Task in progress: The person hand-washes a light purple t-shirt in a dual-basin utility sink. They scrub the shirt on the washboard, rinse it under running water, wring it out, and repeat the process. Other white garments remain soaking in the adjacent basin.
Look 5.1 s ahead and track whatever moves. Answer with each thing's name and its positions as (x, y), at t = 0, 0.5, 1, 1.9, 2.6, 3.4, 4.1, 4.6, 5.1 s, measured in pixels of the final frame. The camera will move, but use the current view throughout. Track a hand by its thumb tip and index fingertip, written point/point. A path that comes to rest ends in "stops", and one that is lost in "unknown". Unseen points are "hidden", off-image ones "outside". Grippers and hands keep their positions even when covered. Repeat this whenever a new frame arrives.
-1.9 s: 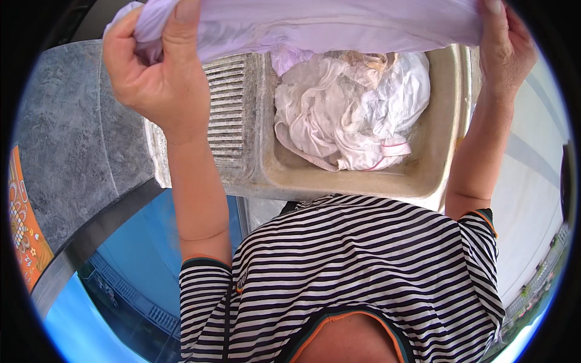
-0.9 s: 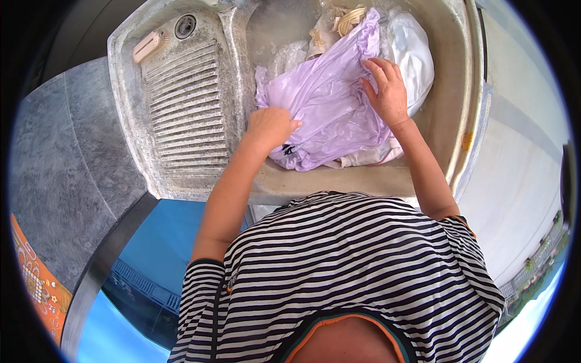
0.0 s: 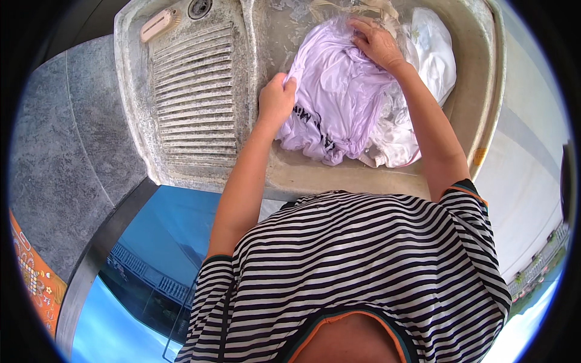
light purple t-shirt: (334, 95) (347, 103) (306, 104) (326, 93) (321, 124) (325, 94) (316, 113) (319, 70) (322, 89)
left hand: (293, 82)/(288, 83) (329, 76)/(327, 65) (281, 58)/(310, 57) (292, 38)/(293, 37) (286, 41)/(300, 47) (293, 26)/(289, 25) (255, 41)/(282, 46) outside (311, 27)/(304, 15)
right hand: (354, 34)/(351, 19) (383, 61)/(386, 58) (253, 127)/(265, 123) (372, 33)/(375, 33) (267, 82)/(278, 78) (368, 19)/(370, 22) (239, 73)/(256, 70) outside/(391, 1) (348, 24)/(356, 15)

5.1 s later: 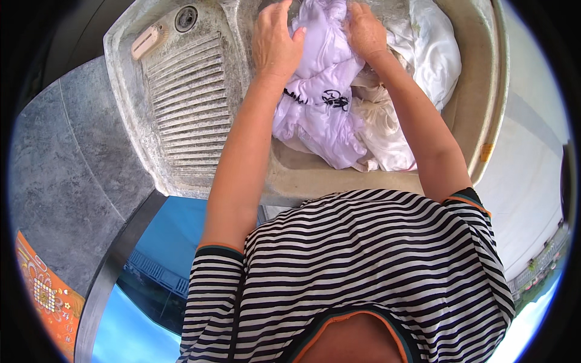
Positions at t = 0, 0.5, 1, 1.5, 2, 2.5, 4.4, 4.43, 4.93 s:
light purple t-shirt: (322, 91) (318, 103) (317, 82) (307, 92) (320, 84) (319, 85) (305, 23) (306, 29) (333, 36)
left hand: (305, 28)/(296, 16) (257, 18)/(298, 15) (262, 11)/(280, 9) (286, 30)/(307, 33) (250, 31)/(285, 30) (285, 6)/outside (276, 26)/(312, 32) (271, 25)/(314, 31) (320, 17)/(305, 11)
right hand: (345, 20)/(353, 10) (268, 72)/(288, 64) outside (239, 86)/(248, 76) (308, 10)/(321, 8) outside (304, 59)/(318, 51) (282, 87)/(299, 76) (374, 7)/(385, 17)

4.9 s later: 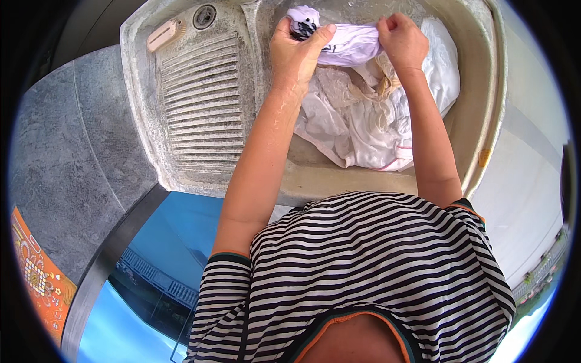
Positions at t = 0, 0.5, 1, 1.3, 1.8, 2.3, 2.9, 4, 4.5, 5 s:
light purple t-shirt: (340, 44) (353, 55) (355, 38) (320, 67) (345, 49) (334, 74) (348, 51) (367, 54) (361, 51) (337, 51)
left hand: (331, 24)/(317, 19) (309, 47)/(278, 37) (300, 31)/(281, 27) (270, 24)/(305, 24) (257, 36)/(282, 35) (294, 33)/(316, 32) (322, 76)/(327, 55) (337, 66)/(319, 57) (303, 67)/(305, 61) (311, 81)/(313, 75)
right hand: (379, 18)/(389, 27) (338, 2)/outside (391, 1)/outside (241, 113)/(247, 109) outside/(378, 4) (283, 30)/(292, 32) (381, 39)/(377, 30) (376, 48)/(385, 45) (403, 49)/(397, 40) outside

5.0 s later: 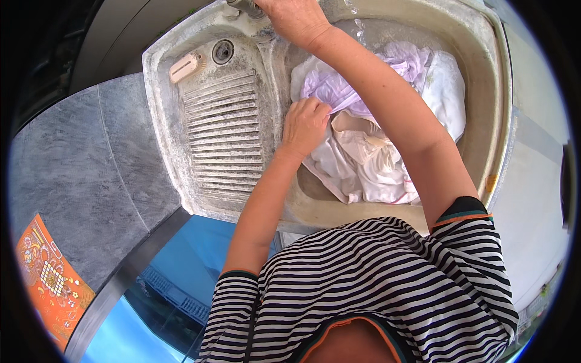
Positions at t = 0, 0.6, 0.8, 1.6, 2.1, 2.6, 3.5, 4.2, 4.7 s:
light purple t-shirt: (350, 86) (357, 88) (363, 89) (345, 93) (355, 77) (355, 78) (344, 254) (342, 197) (413, 163)
left hand: (326, 116)/(327, 111) (323, 118)/(319, 112) (321, 97)/(313, 95) (287, 100)/(282, 101) (327, 102)/(316, 93) (313, 107)/(303, 97) (54, 225)/(28, 261) (232, 151)/(224, 151) (155, 108)/(124, 116)
right hand: (262, 12)/(260, 6) (383, 94)/(382, 87) (388, 69)/(388, 67) (382, 109)/(390, 104) (391, 69)/(401, 54) (410, 81)/(414, 77) unknown

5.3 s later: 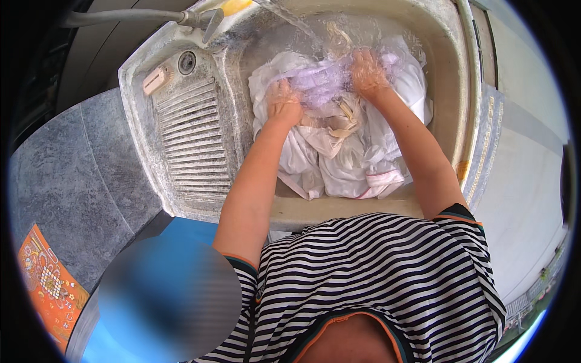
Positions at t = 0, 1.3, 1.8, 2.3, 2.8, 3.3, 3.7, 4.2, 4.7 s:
light purple t-shirt: (325, 79) (288, 119) (284, 139) (150, 99) (193, 141) (196, 136) (201, 147) (197, 160) (176, 140)
left hand: (301, 105)/(297, 93) (107, 141)/(85, 145) (308, 156)/(294, 111) unknown
right hand: (351, 77)/(352, 65) (479, 66)/(496, 75) (305, 153)/(302, 148) (297, 68)/(296, 57) (186, 68)/(184, 49) (205, 68)/(211, 61) (216, 71)/(215, 61) (210, 82)/(215, 74) (195, 74)/(198, 69)

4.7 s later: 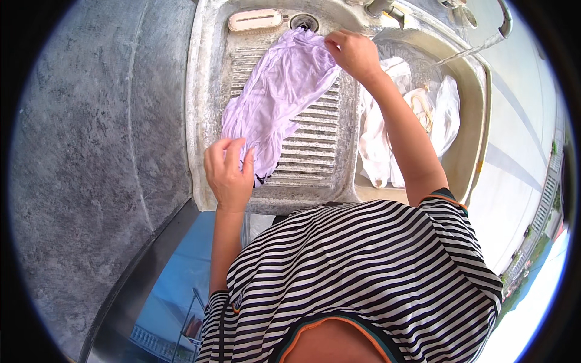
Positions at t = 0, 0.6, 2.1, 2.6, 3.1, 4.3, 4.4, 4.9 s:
light purple t-shirt: (277, 95) (274, 102) (277, 118) (277, 112) (266, 97) (268, 118) (270, 123) (281, 121)
left hand: (252, 152)/(241, 139) (291, 176)/(288, 168) (300, 189)/(293, 187) (279, 171)/(274, 170) (275, 134)/(270, 124) (268, 164)/(270, 157) (282, 178)/(286, 176) (294, 191)/(292, 188)
right hand: (330, 39)/(331, 37) (396, 18)/(398, 9) (271, 53)/(289, 57) (306, 41)/(319, 42) (312, 43)/(313, 41) (281, 75)/(296, 76) (274, 82)/(290, 82) (286, 63)/(304, 68)

